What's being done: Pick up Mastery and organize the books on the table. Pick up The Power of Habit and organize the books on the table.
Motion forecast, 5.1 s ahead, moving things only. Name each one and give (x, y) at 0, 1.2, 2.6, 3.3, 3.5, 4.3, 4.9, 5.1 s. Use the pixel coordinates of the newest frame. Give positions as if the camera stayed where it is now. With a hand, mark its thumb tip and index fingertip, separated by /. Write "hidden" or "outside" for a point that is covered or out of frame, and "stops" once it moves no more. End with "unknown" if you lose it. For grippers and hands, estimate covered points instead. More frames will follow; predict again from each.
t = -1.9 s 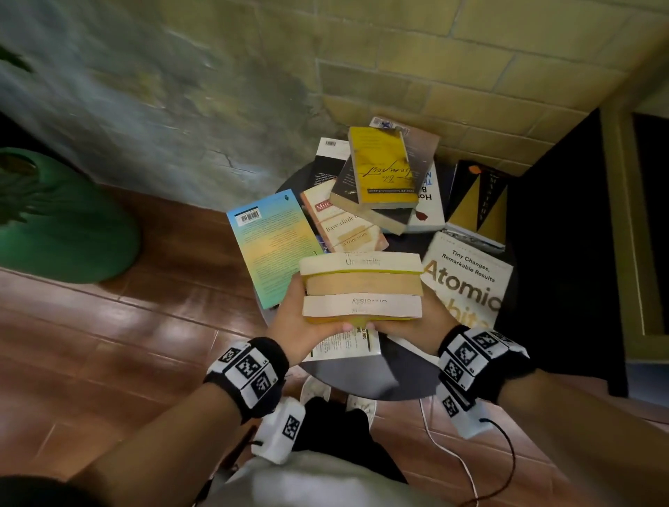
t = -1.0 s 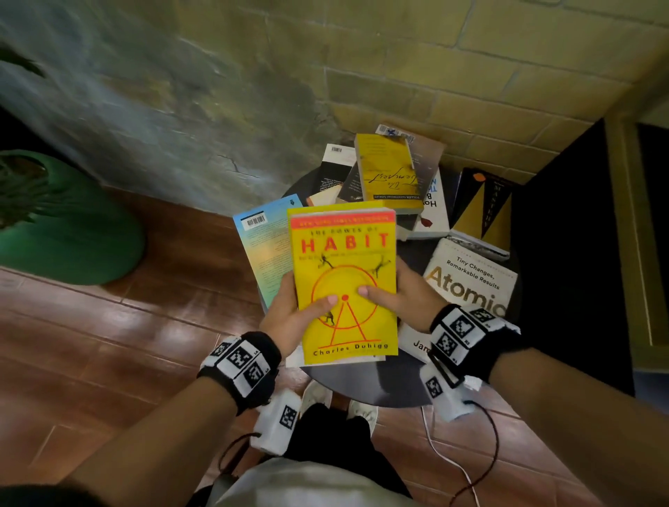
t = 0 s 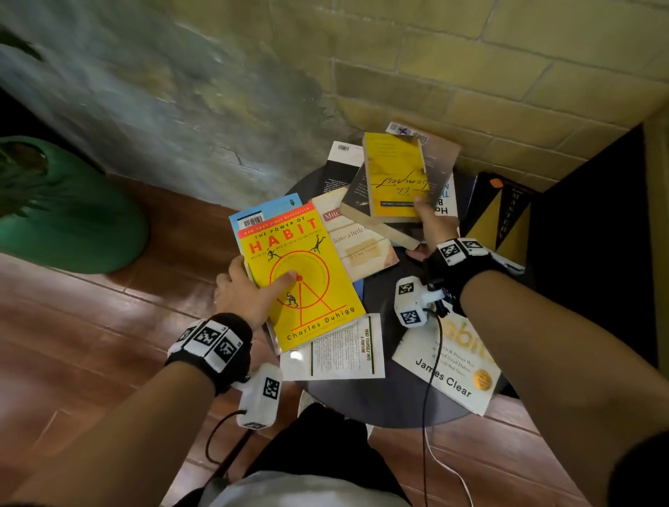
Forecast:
small yellow book The Tempest: (397, 176) (418, 261) (395, 246) (420, 255) stops
dark gray-brown book Fuse: (429, 176) (487, 248) (521, 320) (509, 325) (503, 340) (476, 328) (478, 330) (474, 339)
left hand: (294, 270)/(245, 257) (417, 258)/(403, 226) (406, 232)/(391, 196) (450, 295)/(429, 297) (448, 328)/(424, 319) (442, 335)/(422, 313) (448, 317)/(419, 301) (434, 261)/(426, 253)
right hand: (410, 193)/(424, 217) (499, 236)/(468, 249) (519, 340)/(528, 311) (549, 332)/(575, 286) (504, 334)/(551, 304) (493, 333)/(517, 304) (496, 306)/(527, 276) (474, 250)/(493, 232)

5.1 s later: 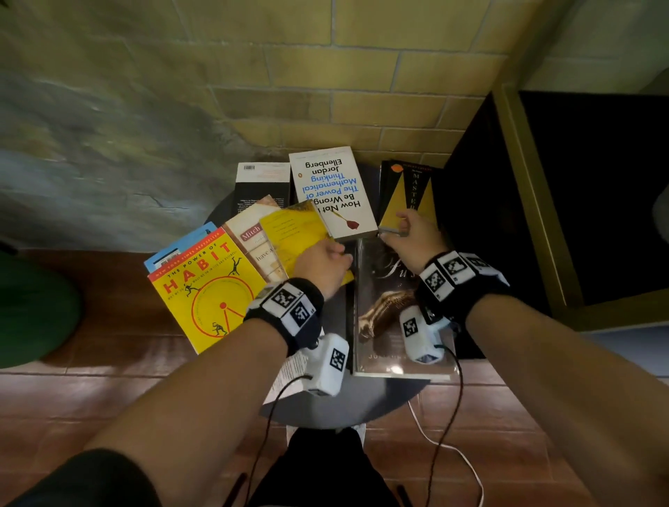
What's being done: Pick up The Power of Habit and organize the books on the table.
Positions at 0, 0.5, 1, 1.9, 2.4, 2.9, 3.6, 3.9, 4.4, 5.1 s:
white book How Not to Be Wrong: (332, 192) (329, 190) (329, 190) (354, 157) (394, 205) (401, 307) (403, 308) (402, 305) (387, 294) (387, 294)
left hand: (349, 254)/(343, 248) (328, 240)/(310, 194) (328, 240)/(310, 196) (313, 180)/(273, 137) (372, 183)/(363, 181) (384, 299)/(362, 279) (401, 304)/(376, 291) (397, 303)/(369, 290) (319, 273)/(323, 268) unknown
right hand: (383, 235)/(398, 213) (341, 242)/(360, 197) (342, 239)/(364, 192) (380, 137)/(397, 120) (412, 148)/(452, 124) (411, 279)/(449, 255) (408, 282)/(428, 266) (403, 279)/(439, 260) (360, 203)/(372, 196) unknown

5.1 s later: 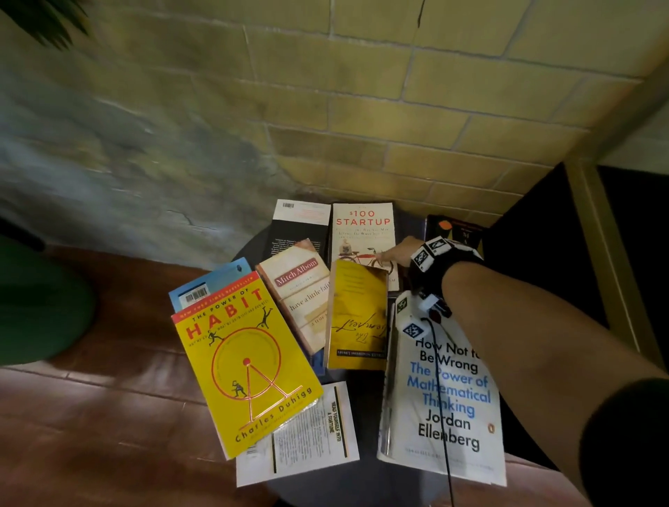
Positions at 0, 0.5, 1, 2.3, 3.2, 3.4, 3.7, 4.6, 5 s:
stack of books topped by yellow The Power of Habit: (247, 361) (247, 361) (247, 361) (247, 361) (247, 361) (156, 364) (152, 368) (167, 392) (187, 308)
cream book The $100 Startup with a bicycle: hidden hidden hidden hidden (228, 372) (224, 370) (219, 369) (234, 398) (223, 411)

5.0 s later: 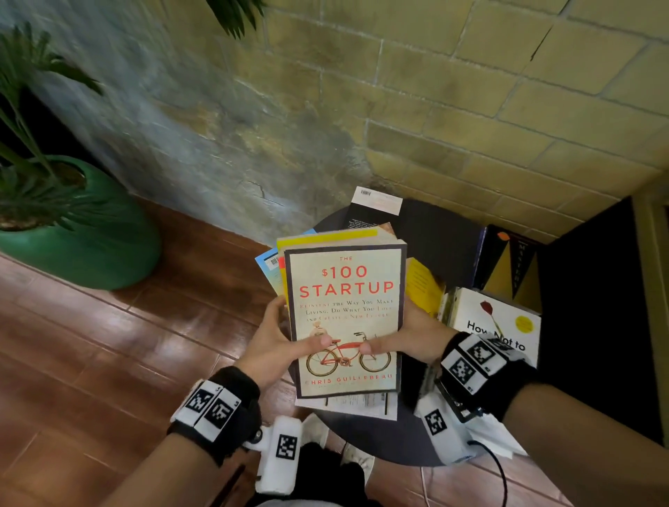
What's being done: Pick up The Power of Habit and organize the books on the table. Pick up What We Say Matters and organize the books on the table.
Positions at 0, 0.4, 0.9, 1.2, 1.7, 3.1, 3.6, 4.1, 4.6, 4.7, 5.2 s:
stack of books topped by yellow The Power of Habit: (329, 243) (334, 270) (343, 265) (316, 274) (383, 326) (554, 352) (565, 363) (528, 388) (525, 377) (523, 375) (514, 372)
cream book The $100 Startup with a bicycle: (346, 319) (342, 320) (347, 325) (377, 308) (484, 349) (606, 480) (606, 480) hidden hidden hidden hidden
left hand: (332, 349)/(299, 299) (327, 344)/(299, 286) (328, 346)/(305, 283) (335, 290)/(329, 283) (378, 302)/(370, 308) (502, 375)/(496, 320) (575, 359)/(531, 323) (537, 367)/(473, 346) (526, 371)/(477, 326) (534, 373)/(469, 319) (534, 359)/(461, 339)
right hand: (358, 351)/(363, 291) (350, 337)/(368, 279) (361, 336)/(363, 295) (395, 303)/(399, 280) (497, 335)/(487, 324) (540, 390)/(566, 354) (594, 361)/(589, 338) (560, 377)/(543, 370) (548, 368)/(537, 359) (543, 365)/(533, 357) (537, 361)/(531, 354)

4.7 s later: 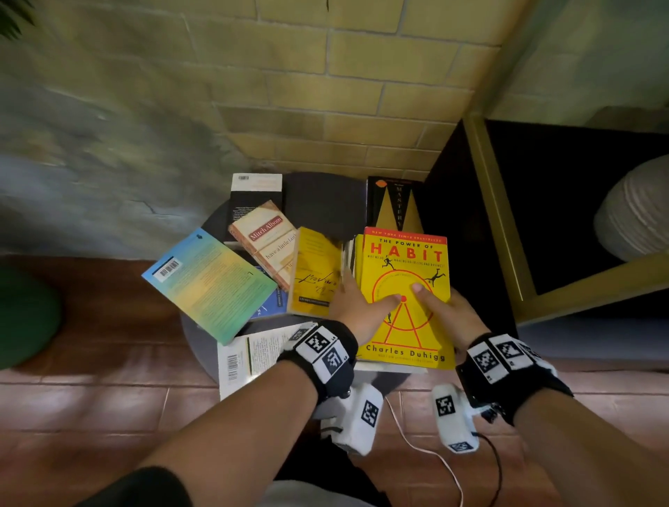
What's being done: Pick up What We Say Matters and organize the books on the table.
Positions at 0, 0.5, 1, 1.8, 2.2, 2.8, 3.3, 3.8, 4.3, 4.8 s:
stack of books topped by yellow The Power of Habit: (405, 298) (399, 299) (399, 297) (401, 294) (402, 290) (401, 288) (402, 289) (403, 293) (398, 294) (393, 287)
left hand: (406, 293)/(356, 266) (398, 281)/(357, 286) (398, 280)/(364, 280) (403, 307)/(358, 263) (394, 366)/(356, 262) (385, 364)/(357, 270) (371, 361)/(351, 284) (389, 369)/(357, 273) (364, 355)/(340, 279) (216, 321)/(205, 306)
right hand: (411, 283)/(412, 280) (410, 282)/(413, 278) (412, 276)/(413, 278) (415, 285)/(427, 270) (412, 285)/(425, 266) (418, 284)/(428, 262) (421, 284)/(430, 268) (424, 290)/(432, 272) (419, 282)/(448, 247) (257, 287)/(256, 277)

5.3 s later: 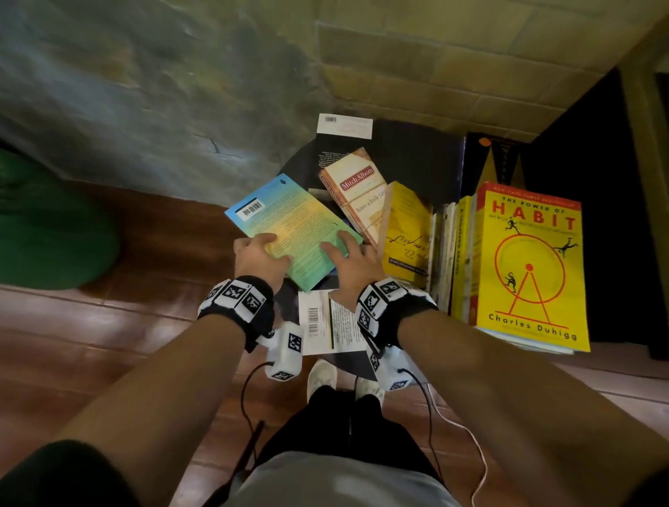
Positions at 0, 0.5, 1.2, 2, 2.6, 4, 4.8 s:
green and blue book What We Say Matters: (293, 230) (289, 230) (325, 175) (338, 169) (280, 245) (248, 257) (323, 251)
blue paperback Dear John: (355, 260) (355, 260) (355, 260) (355, 260) (355, 260) (339, 159) (404, 161)
left hand: (287, 256)/(273, 236) (286, 246)/(276, 224) (280, 215)/(274, 208) (276, 198)/(214, 180) (261, 227)/(258, 231) (226, 239)/(224, 249) (366, 340)/(374, 306)
right hand: (328, 289)/(324, 243) (339, 258)/(326, 227) (394, 167)/(388, 175) (387, 160)/(394, 146) (367, 212)/(364, 204) (339, 163)/(361, 144) (403, 157)/(425, 146)

